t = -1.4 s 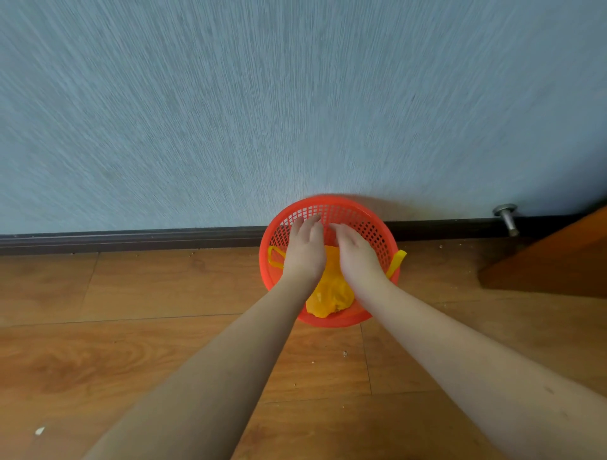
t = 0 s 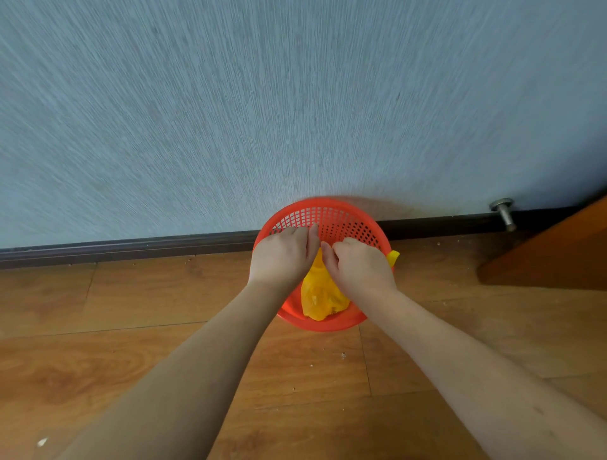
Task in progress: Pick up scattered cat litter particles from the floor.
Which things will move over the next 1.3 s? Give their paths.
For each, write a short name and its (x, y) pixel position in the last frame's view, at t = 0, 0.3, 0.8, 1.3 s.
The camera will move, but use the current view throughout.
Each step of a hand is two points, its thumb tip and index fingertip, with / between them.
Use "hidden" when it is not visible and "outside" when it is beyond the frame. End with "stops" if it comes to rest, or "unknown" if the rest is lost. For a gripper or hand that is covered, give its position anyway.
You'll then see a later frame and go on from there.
left hand: (311, 228)/(301, 254) (310, 234)/(297, 257) (314, 232)/(312, 201) (319, 246)/(302, 197)
right hand: (324, 242)/(337, 261) (320, 241)/(339, 255) (333, 247)/(335, 221) (342, 263)/(349, 224)

